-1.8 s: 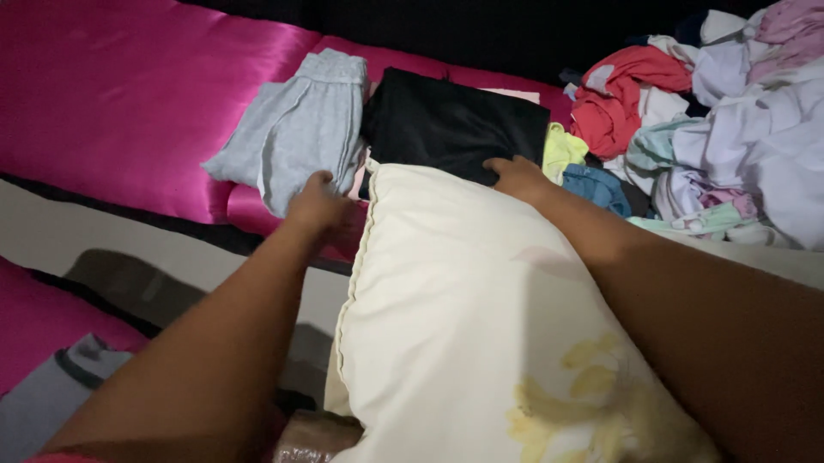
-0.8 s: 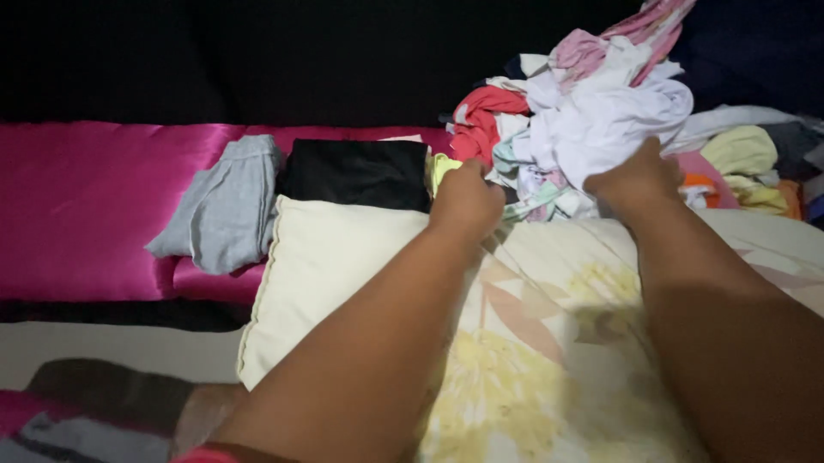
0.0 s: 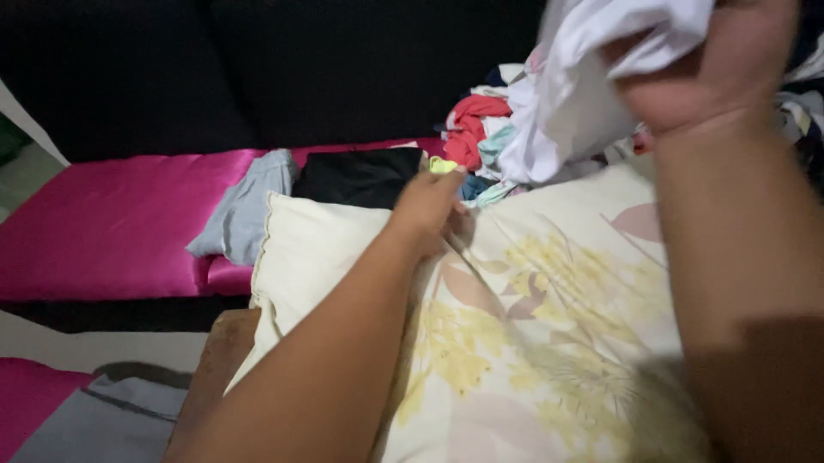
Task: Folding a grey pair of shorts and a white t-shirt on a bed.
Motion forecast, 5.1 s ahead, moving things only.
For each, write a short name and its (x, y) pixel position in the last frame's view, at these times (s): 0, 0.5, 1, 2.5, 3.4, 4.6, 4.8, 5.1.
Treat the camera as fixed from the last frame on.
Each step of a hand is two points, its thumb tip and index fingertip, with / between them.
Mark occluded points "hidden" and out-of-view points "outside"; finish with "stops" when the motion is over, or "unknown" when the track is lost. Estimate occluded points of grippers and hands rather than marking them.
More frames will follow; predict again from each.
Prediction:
white t-shirt: (586, 115) (580, 96) (501, 208) (517, 225) (513, 210) (498, 154) (506, 168) (498, 167)
left hand: (464, 171)/(463, 185) (466, 143)/(501, 155) (435, 91)/(477, 90) (510, 75)/(515, 51) (508, 105)/(518, 117) outside outside outside

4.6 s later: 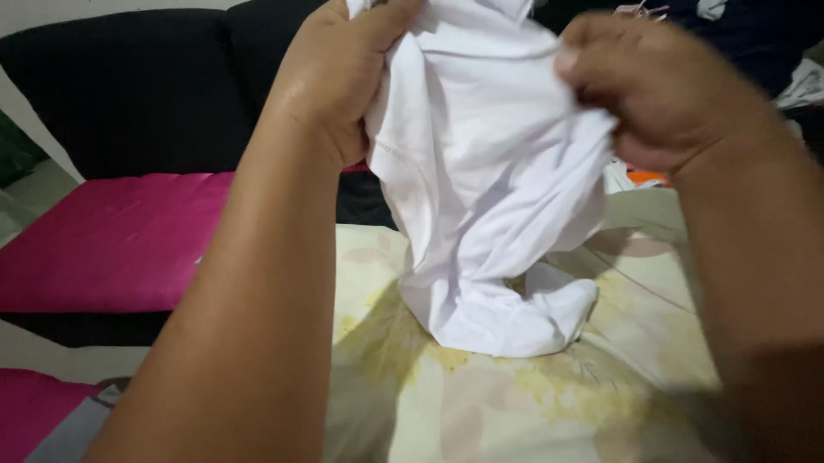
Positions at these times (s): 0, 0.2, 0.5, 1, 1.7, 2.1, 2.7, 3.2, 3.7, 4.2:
white t-shirt: (484, 174) (494, 186) (490, 183) (485, 129) (491, 142) (491, 152) (512, 245) (518, 228) (538, 221) (553, 243)
left hand: outside/(431, 6) (417, 26)/(426, 33) (390, 12)/(398, 23) outside outside (302, 28)/(309, 38) (399, 205)/(412, 209) (331, 199)/(352, 195) (340, 198)/(354, 198) (406, 276)/(383, 261)
right hand: (556, 83)/(543, 79) (557, 119)/(544, 108) (586, 164)/(595, 148) (598, 99)/(588, 69) (613, 127)/(614, 104) (664, 101)/(691, 68) (689, 220)/(670, 175) (670, 177)/(681, 168) (780, 219)/(787, 185) (714, 213)/(725, 198)

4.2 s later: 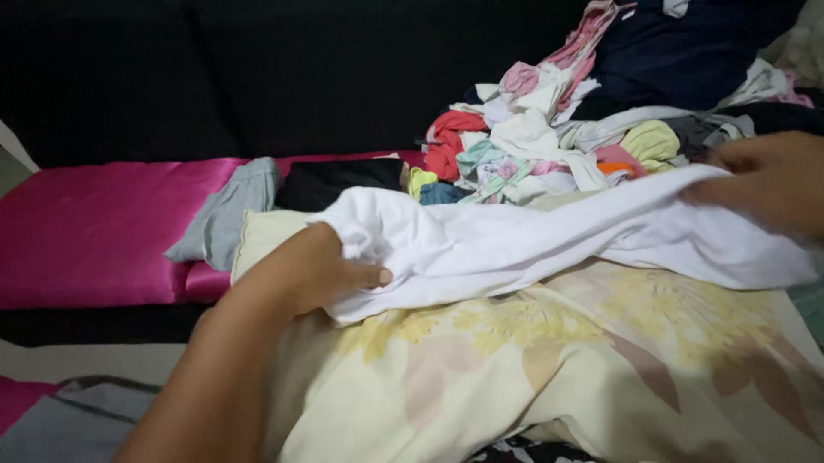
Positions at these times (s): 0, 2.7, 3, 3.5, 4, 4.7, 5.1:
white t-shirt: (534, 238) (511, 235) (497, 244) (509, 247) (517, 268) (507, 274) (506, 269)
left hand: (389, 272)/(366, 257) (295, 224)/(312, 228) (294, 201)/(312, 200) (250, 269)/(262, 251) (255, 287)/(261, 291) (269, 303)/(261, 310) (286, 276)/(261, 277)
right hand: (686, 208)/(697, 194) (747, 162)/(676, 185) (700, 180)/(677, 181) (740, 196)/(726, 203) unknown

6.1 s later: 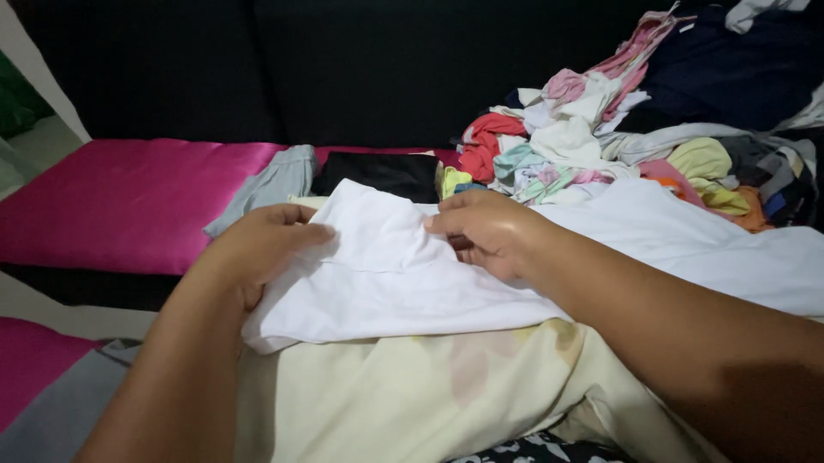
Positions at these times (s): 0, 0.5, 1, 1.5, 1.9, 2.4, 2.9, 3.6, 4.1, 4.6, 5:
white t-shirt: (496, 286) (493, 294) (494, 294) (531, 250) (536, 244) (538, 250) (540, 246) (526, 282) (516, 276) stops
left hand: (333, 236)/(329, 228) (342, 198)/(337, 195) (331, 194)/(341, 174) (315, 221)/(319, 226) (302, 224)/(318, 217) (326, 244)/(306, 260) (310, 265)/(298, 281) (406, 225)/(375, 229) (365, 208)/(343, 218) (365, 212)/(335, 221) (341, 184)/(337, 196)
right hand: (427, 225)/(432, 212) (432, 208)/(429, 193) (435, 206)/(435, 154) (435, 274)/(421, 272) (436, 284)/(421, 271) (436, 285)/(425, 271) (434, 279)/(425, 270) (541, 237)/(539, 221) (563, 228)/(569, 216) (602, 223)/(587, 214) (617, 218)/(624, 201)

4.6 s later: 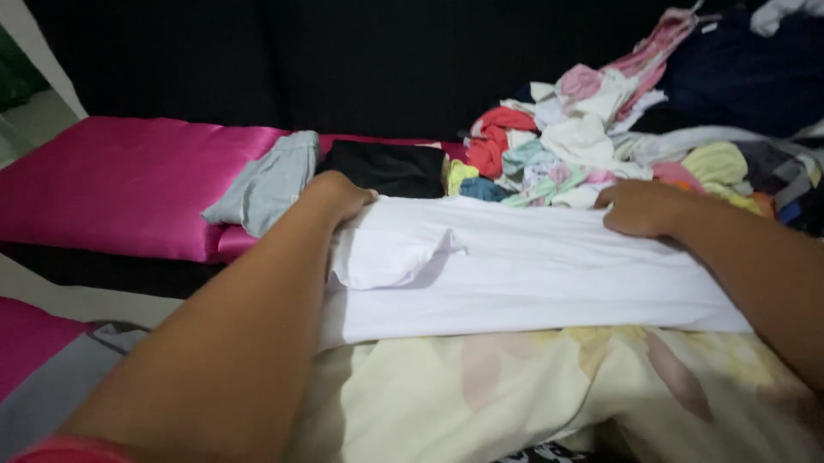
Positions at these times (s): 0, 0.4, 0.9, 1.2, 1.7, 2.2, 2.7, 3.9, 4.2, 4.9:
white t-shirt: (525, 270) (523, 265) (533, 254) (539, 255) (539, 255) (526, 278) (534, 279) (514, 300) (516, 297) (521, 308)
left hand: (376, 196)/(344, 205) (353, 166)/(348, 179) (340, 148)/(349, 119) (348, 118)/(351, 122) (340, 129)/(352, 99) (317, 220)/(331, 207) (363, 220)/(349, 222) (306, 221)/(288, 202) (325, 203)/(302, 220) (324, 194)/(302, 199)
right hand: (613, 221)/(598, 211) (630, 216)/(637, 200) (700, 193)/(714, 172) (718, 159)/(721, 167) (747, 179)/(748, 172) (788, 251)/(775, 252) (710, 200)/(709, 199) (462, 262)/(449, 261) (470, 248)/(457, 248) (465, 280)/(442, 267)

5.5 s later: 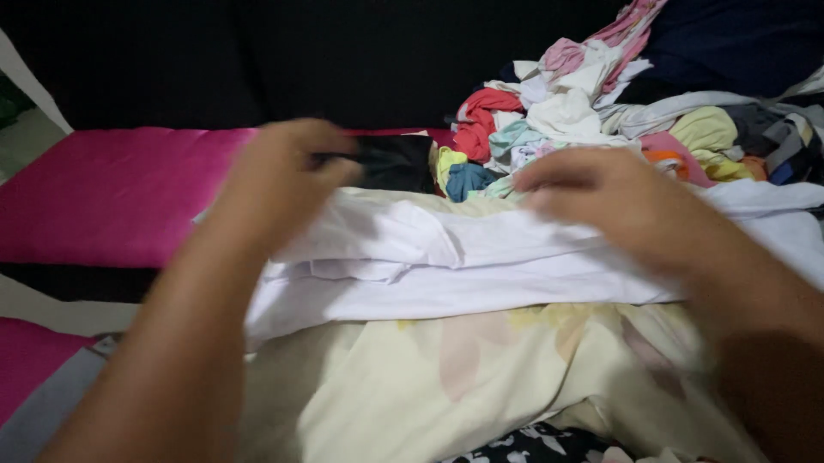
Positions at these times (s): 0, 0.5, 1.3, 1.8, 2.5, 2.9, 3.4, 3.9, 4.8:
white t-shirt: (509, 264) (516, 253) (523, 254) (483, 248) (479, 248) (489, 237) (364, 176) (378, 225) (433, 194)
left hand: (354, 174)/(347, 148) (434, 241)/(441, 229) (433, 270)/(438, 264) (600, 303)/(588, 283) (645, 232)/(629, 240) (653, 248)/(645, 200) (201, 146)/(292, 159) (276, 161)/(308, 134) (294, 242)/(288, 176)
right hand: (540, 208)/(522, 190) (740, 182)/(738, 179) (749, 174)/(756, 176) (665, 249)/(665, 256) (617, 283)/(603, 264) (738, 155)/(665, 141) (432, 189)/(415, 147) (460, 211)/(472, 178) (543, 99)/(501, 98)

